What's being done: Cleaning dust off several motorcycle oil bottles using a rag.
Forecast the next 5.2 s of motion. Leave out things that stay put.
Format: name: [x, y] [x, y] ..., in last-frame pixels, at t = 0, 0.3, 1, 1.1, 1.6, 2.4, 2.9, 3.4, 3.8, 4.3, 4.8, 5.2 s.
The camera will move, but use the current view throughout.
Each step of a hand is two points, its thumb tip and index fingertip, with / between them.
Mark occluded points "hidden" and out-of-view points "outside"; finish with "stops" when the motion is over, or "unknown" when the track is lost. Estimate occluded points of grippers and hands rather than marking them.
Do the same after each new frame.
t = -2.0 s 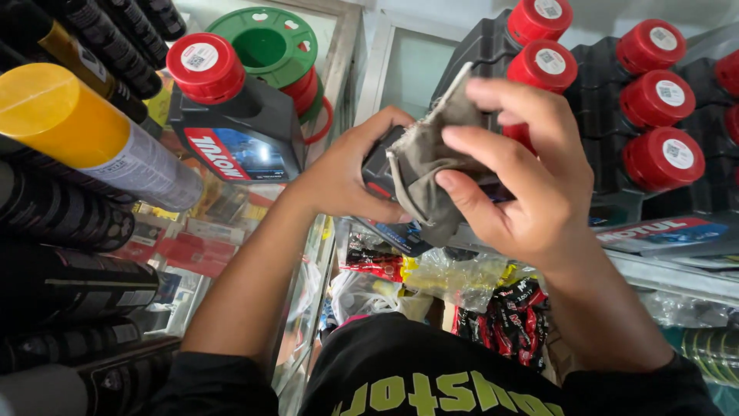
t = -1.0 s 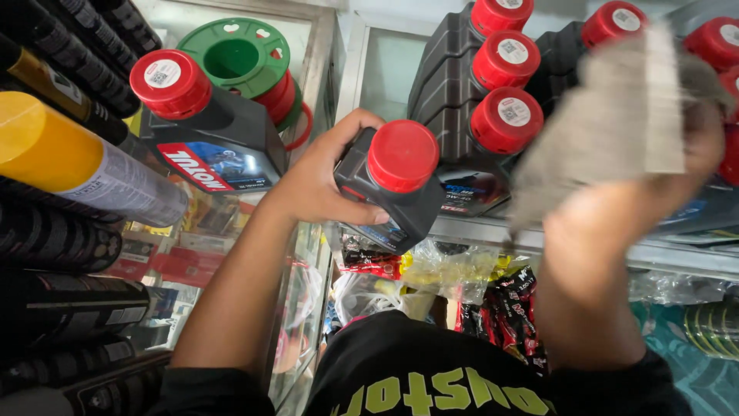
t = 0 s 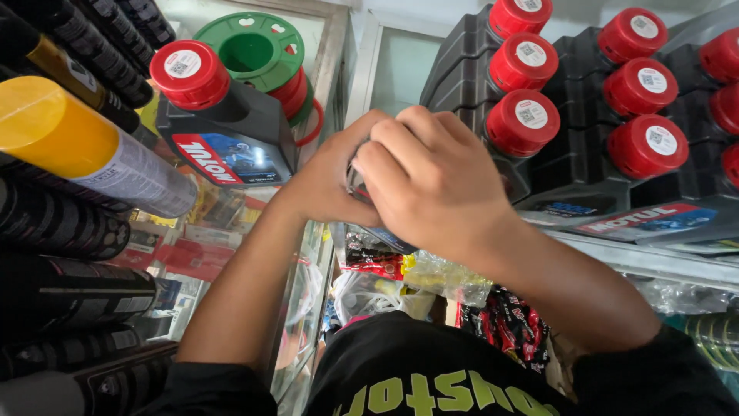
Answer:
grey rag: [356, 176] [390, 173] [358, 149] [353, 161] [399, 176] [425, 168] [379, 190] [410, 154] [405, 155] [396, 162] [392, 146] [377, 177]
black oil bottle with plain red cap: [387, 225] [396, 219] [382, 209] [383, 217] [380, 201] [392, 188] [390, 197] [386, 193] [384, 192] [384, 192] [390, 195] [383, 203]
left hand: [382, 214]/[395, 143] [386, 217]/[395, 124] [379, 205]/[389, 135] [377, 203]/[388, 130] [389, 212]/[394, 121] [383, 213]/[393, 138] [390, 214]/[396, 125] [387, 218]/[391, 137] [387, 216]/[390, 134] [384, 216]/[388, 133] [386, 215]/[385, 137] [385, 216]/[393, 135]
right hand: [368, 158]/[371, 164] [432, 192]/[375, 138] [375, 145]/[374, 150] [372, 139]/[378, 144] [382, 169]/[367, 131] [579, 70]/[448, 53] [388, 177]/[360, 149] [371, 163]/[425, 127] [382, 163]/[413, 128] [393, 199]/[365, 130] [424, 195]/[379, 117] [376, 155]/[377, 138]

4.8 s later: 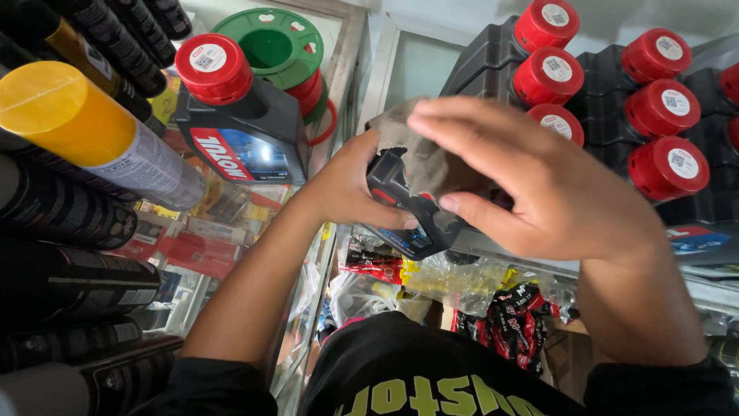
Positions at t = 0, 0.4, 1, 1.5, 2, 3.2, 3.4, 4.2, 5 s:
grey rag: [425, 156] [405, 185] [424, 182] [426, 189] [420, 172] [421, 198] [433, 204] [482, 154] [416, 201]
black oil bottle with plain red cap: [410, 202] [403, 210] [405, 207] [414, 218] [419, 226] [437, 248] [419, 239] [424, 205] [396, 179]
left hand: [404, 222]/[409, 144] [404, 223]/[418, 143] [410, 223]/[415, 144] [396, 218]/[414, 133] [411, 223]/[429, 141] [407, 221]/[444, 144] [407, 220]/[442, 140] [411, 222]/[432, 141] [410, 220]/[420, 144]
right hand: [452, 206]/[417, 127] [405, 163]/[409, 147] [415, 208]/[400, 166] [439, 200]/[413, 153] [417, 182]/[433, 133] [431, 162]/[440, 153] [448, 179]/[447, 162] [483, 175]/[502, 146] [415, 197]/[436, 135]

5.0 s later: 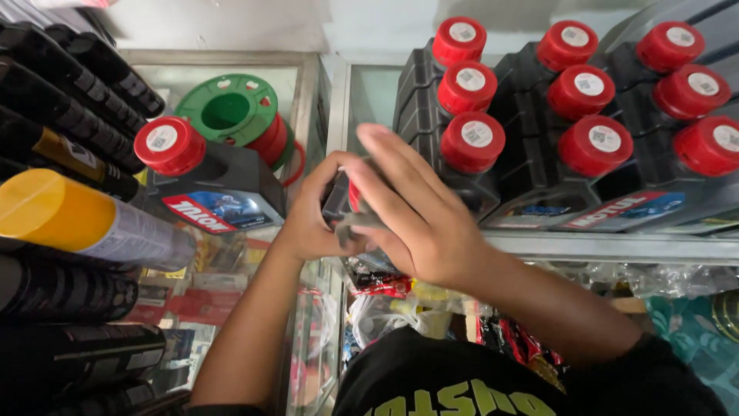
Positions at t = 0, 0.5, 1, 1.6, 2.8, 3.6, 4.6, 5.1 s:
grey rag: [356, 229] [433, 238] [425, 205] [410, 231] [441, 240] [436, 278] [379, 243] [382, 263]
black oil bottle with plain red cap: [349, 208] [377, 218] [398, 278] [382, 305] [332, 244] [387, 235] [309, 208] [270, 221]
left hand: [371, 243]/[363, 171] [378, 254]/[366, 180] [391, 316]/[385, 222] [337, 311]/[321, 240] [336, 279]/[247, 190] [393, 302]/[353, 186] [302, 180]/[288, 148] [230, 181]/[231, 145]
right hand: [359, 224]/[355, 168] [421, 291]/[417, 256] [438, 213]/[405, 243] [436, 340]/[399, 225] [421, 289]/[399, 222] [377, 308]/[459, 201] [344, 335]/[344, 278] [361, 322]/[354, 298]

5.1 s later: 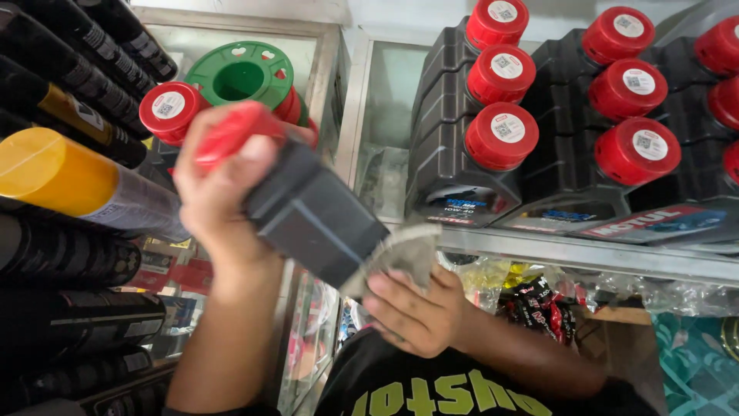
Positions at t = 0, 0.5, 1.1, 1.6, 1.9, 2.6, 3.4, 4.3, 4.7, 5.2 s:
grey rag: [398, 257] [407, 264] [391, 279] [363, 257] [419, 298] [470, 311] [474, 293] [704, 145] [516, 121] [510, 103]
black oil bottle with plain red cap: [298, 206] [290, 272] [371, 290] [271, 265] [232, 273] [205, 223] [200, 207] stops
black oil bottle with stickered red cap: [473, 173] [473, 173] [473, 173] [473, 173] [473, 173] [473, 173] [473, 173] [462, 175] [462, 181] [454, 182]
left hand: [258, 158]/[260, 118] [238, 307]/[299, 218] [346, 318]/[352, 275] [265, 265]/[206, 236] [221, 256]/[151, 241] [188, 209]/[129, 166] [454, 212]/[418, 149] [447, 228]/[409, 170] [444, 233]/[424, 168] [446, 229]/[426, 164]
right hand: [371, 314]/[366, 290] [395, 279]/[385, 251] [366, 329]/[370, 259] [327, 293]/[333, 215] [415, 305]/[405, 285] [487, 328]/[470, 297] [484, 293]/[482, 281] outside [526, 107]/[543, 79] [511, 173]/[504, 130]

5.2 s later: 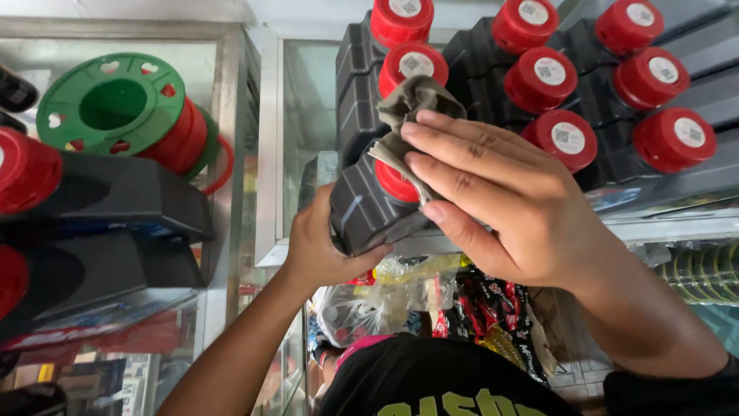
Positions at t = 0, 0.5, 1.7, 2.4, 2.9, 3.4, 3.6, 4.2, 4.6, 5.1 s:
grey rag: [410, 127] [419, 156] [382, 182] [385, 178] [399, 184] [388, 201] [365, 176] [383, 197] [409, 164] [364, 168]
black oil bottle with stickered red cap: [379, 202] [376, 208] [362, 219] [364, 220] [363, 222] [353, 226] [359, 222] [368, 224] [384, 209] [365, 221]
right hand: [427, 202]/[409, 158] [434, 200]/[420, 147] [398, 186]/[379, 150] [394, 181]/[390, 126] [380, 169]/[411, 126] [406, 212]/[368, 172] [372, 184]/[376, 148] [449, 197]/[380, 184] [441, 203]/[402, 109] [393, 195]/[369, 159]

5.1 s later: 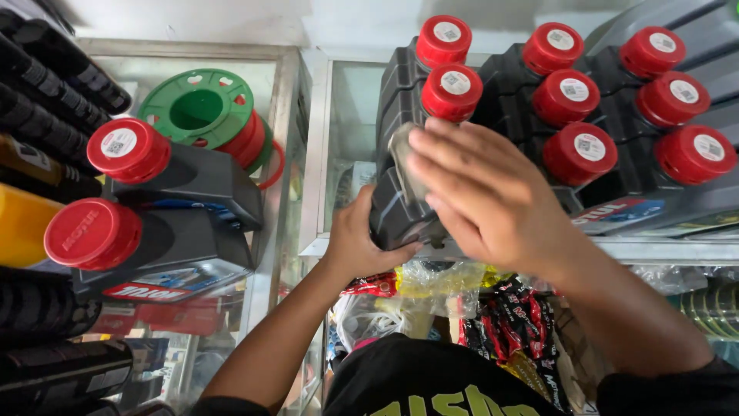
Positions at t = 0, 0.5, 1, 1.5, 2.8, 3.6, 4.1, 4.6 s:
grey rag: [409, 162] [444, 173] [498, 74] [641, 163] [455, 165] [433, 176] [464, 185] [453, 252]
black oil bottle with stickered red cap: [406, 208] [409, 208] [421, 195] [420, 197] [415, 202] [410, 210] [420, 201] [405, 210]
left hand: [415, 245]/[388, 186] [412, 247]/[385, 186] [415, 247]/[385, 187] [411, 248]/[382, 187] [414, 246]/[385, 187] [416, 249]/[390, 189] [420, 252]/[390, 199] [386, 262]/[391, 197]
right hand: [432, 188]/[415, 153] [478, 193]/[486, 160] [584, 38]/[574, 2] [672, 84]/[637, 47] [540, 151]/[510, 158] [408, 164]/[403, 159] [456, 218]/[471, 161] [450, 264]/[455, 228]

